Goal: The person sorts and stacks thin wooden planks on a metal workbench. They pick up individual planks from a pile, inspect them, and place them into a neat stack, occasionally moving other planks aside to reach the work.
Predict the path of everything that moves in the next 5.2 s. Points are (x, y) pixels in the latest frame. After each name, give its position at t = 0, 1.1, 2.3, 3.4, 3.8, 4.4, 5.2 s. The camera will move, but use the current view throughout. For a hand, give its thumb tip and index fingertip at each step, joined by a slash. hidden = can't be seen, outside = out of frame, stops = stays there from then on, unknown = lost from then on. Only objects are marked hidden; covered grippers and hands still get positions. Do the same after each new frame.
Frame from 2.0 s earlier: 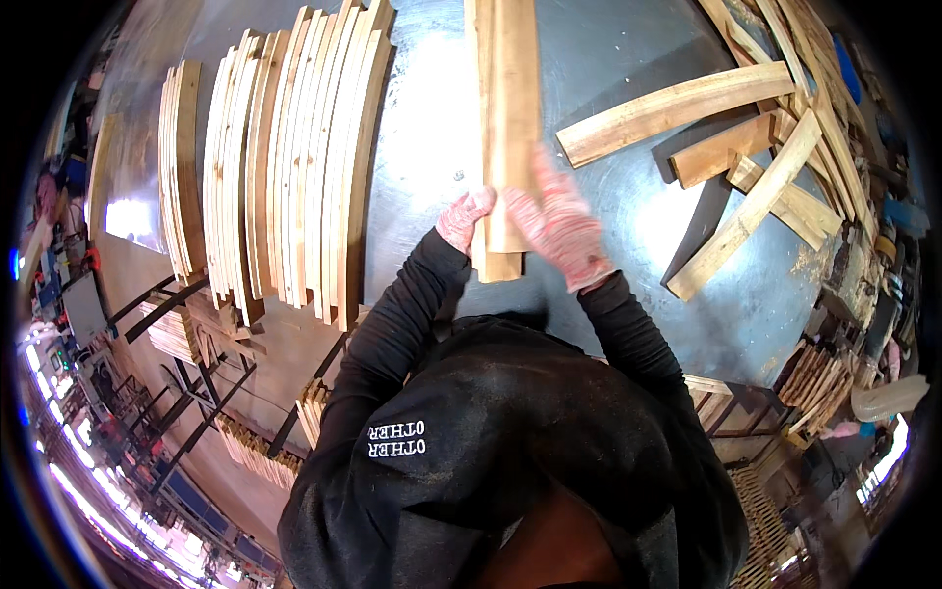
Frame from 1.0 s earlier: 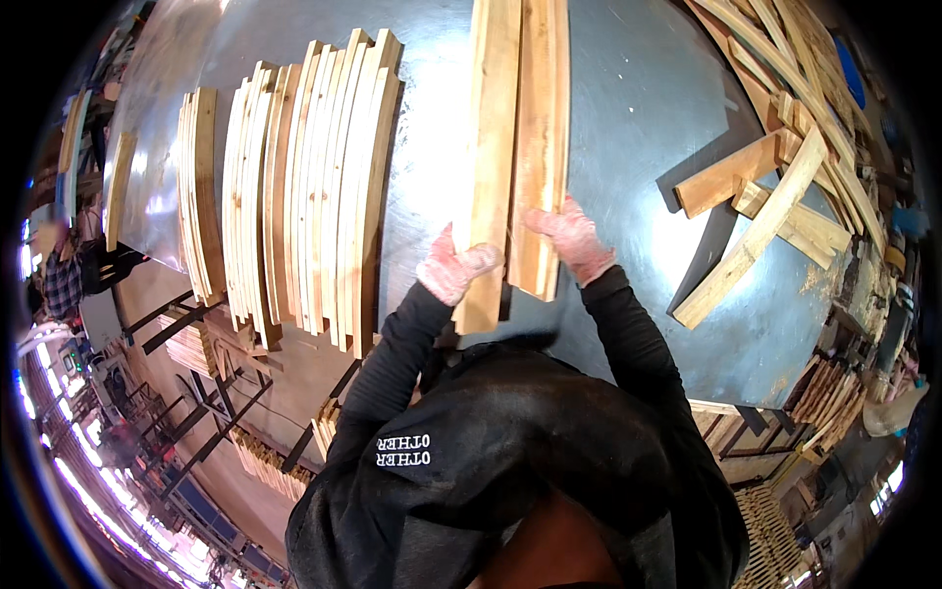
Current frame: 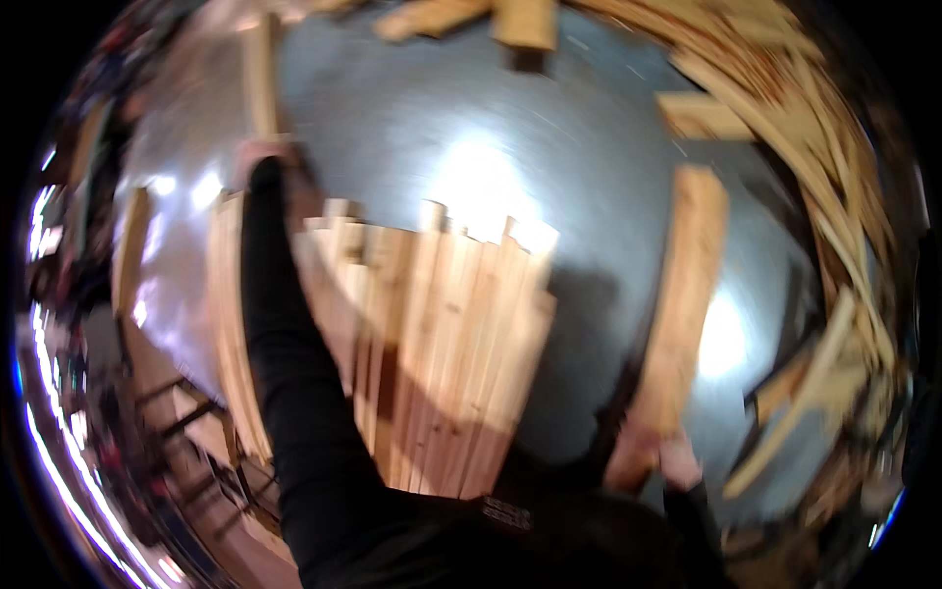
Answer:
short pale wooden planks: (263, 85) (278, 104) stops
tan wooden plank: (680, 309) (669, 354) (554, 349) hidden hidden hidden hidden
reddish wooden plank: (689, 312) (720, 389) (612, 395) hidden hidden hidden hidden
pale yellow wooden plank: (802, 398) (802, 398) (689, 413) (546, 391) (376, 254) (247, 343) (249, 357)
left hand: (287, 142)/(264, 152) (648, 431)/(651, 418) (561, 438)/(532, 413) (482, 530)/(473, 519) (273, 412)/(215, 400) (272, 400)/(223, 367) (328, 402)/(281, 382)
right hand: (643, 436)/(633, 411) (671, 442)/(688, 406) (704, 501)/(727, 476) (524, 437)/(521, 393) (503, 409)/(521, 307) (255, 305)/(232, 297) (578, 386)/(588, 342)

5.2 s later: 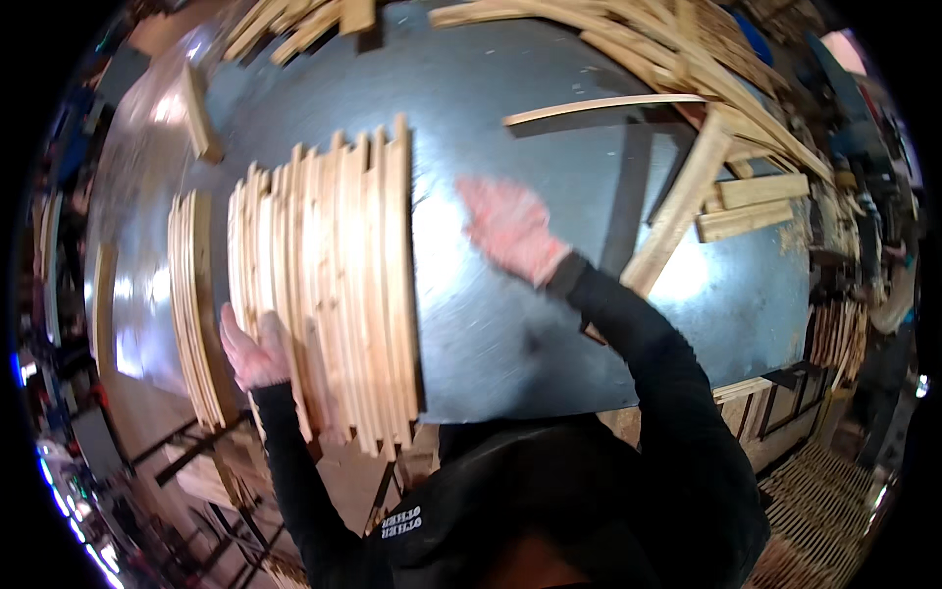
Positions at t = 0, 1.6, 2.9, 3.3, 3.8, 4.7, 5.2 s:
thin pale wooden plank: hidden (203, 277) (240, 310) (240, 310) (240, 310) (240, 310) hidden
orange-tinted wooden plank: (603, 105) (603, 105) (603, 105) (586, 245) (597, 243) (596, 239) (589, 241)
long yellowish wooden plank: hidden (654, 245) (649, 221) (653, 245) (594, 245) (604, 239) (598, 238)
pair of yellowish wooden planks: hidden hidden hidden (751, 232) (739, 242) (619, 265) (597, 310)
left hand: (267, 316)/(226, 306) (245, 364)/(235, 376) (542, 330)/(510, 309) (568, 322)/(542, 298) (576, 308)/(564, 295) (584, 304)/(574, 301) (584, 302)/(574, 310)
right hand: (470, 225)/(463, 185) (421, 299)/(422, 259) (623, 233)/(632, 211) (621, 237)/(614, 218) (704, 264)/(733, 243) (633, 312)/(644, 273) (738, 262)/(749, 263)

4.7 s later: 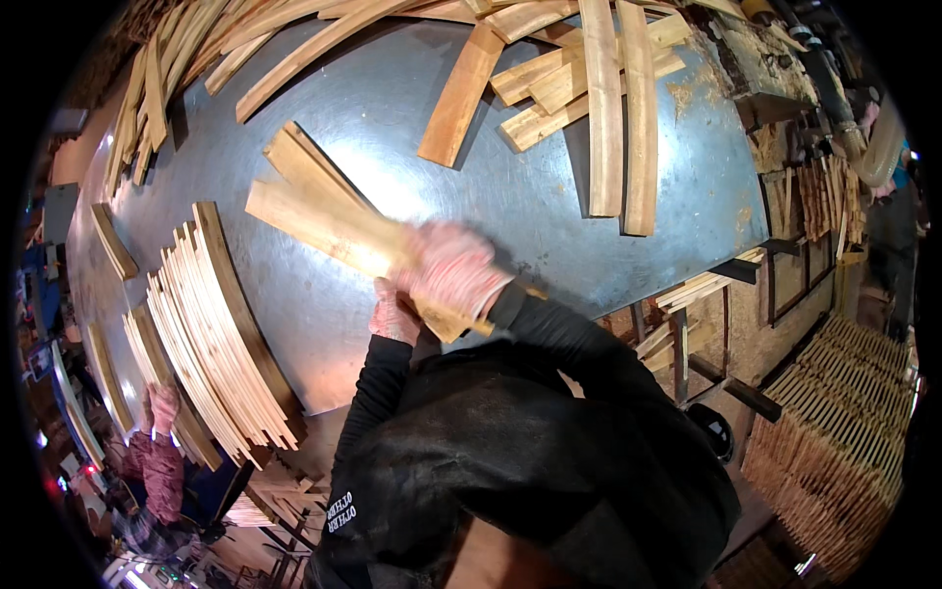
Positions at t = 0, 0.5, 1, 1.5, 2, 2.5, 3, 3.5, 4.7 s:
orange-tinted wooden plank: (361, 214) (358, 218) (345, 221) (327, 232) (312, 242) (292, 249) stops
long yellowish wooden plank: (346, 218) (342, 219) (325, 236) (318, 240) (311, 243) (290, 236) (164, 342) (160, 359) hidden
pair of yellowish wooden planks: (353, 240) (384, 281) (341, 280) (303, 262) (338, 224) (341, 225) (317, 218) (337, 198) (355, 226)
pair of pale wooden planks: (621, 115) (602, 109) (551, 77) (337, 245) (367, 220) (363, 218) (333, 210) (347, 193) (384, 215)
left hand: (388, 275)/(400, 269) (391, 271)/(403, 277) (383, 277)/(377, 281) (352, 275)/(339, 282) (353, 293)/(342, 277) (399, 266)/(332, 263) (223, 375)/(210, 380) (201, 395)/(192, 400) (362, 269)/(333, 272)
right hand: (405, 273)/(425, 221) (591, 145)/(625, 139) (522, 140)/(580, 109) (414, 321)/(398, 237) (411, 265)/(419, 223) (401, 270)/(419, 202) (396, 276)/(401, 210) (414, 270)/(423, 207) (429, 271)/(422, 215)

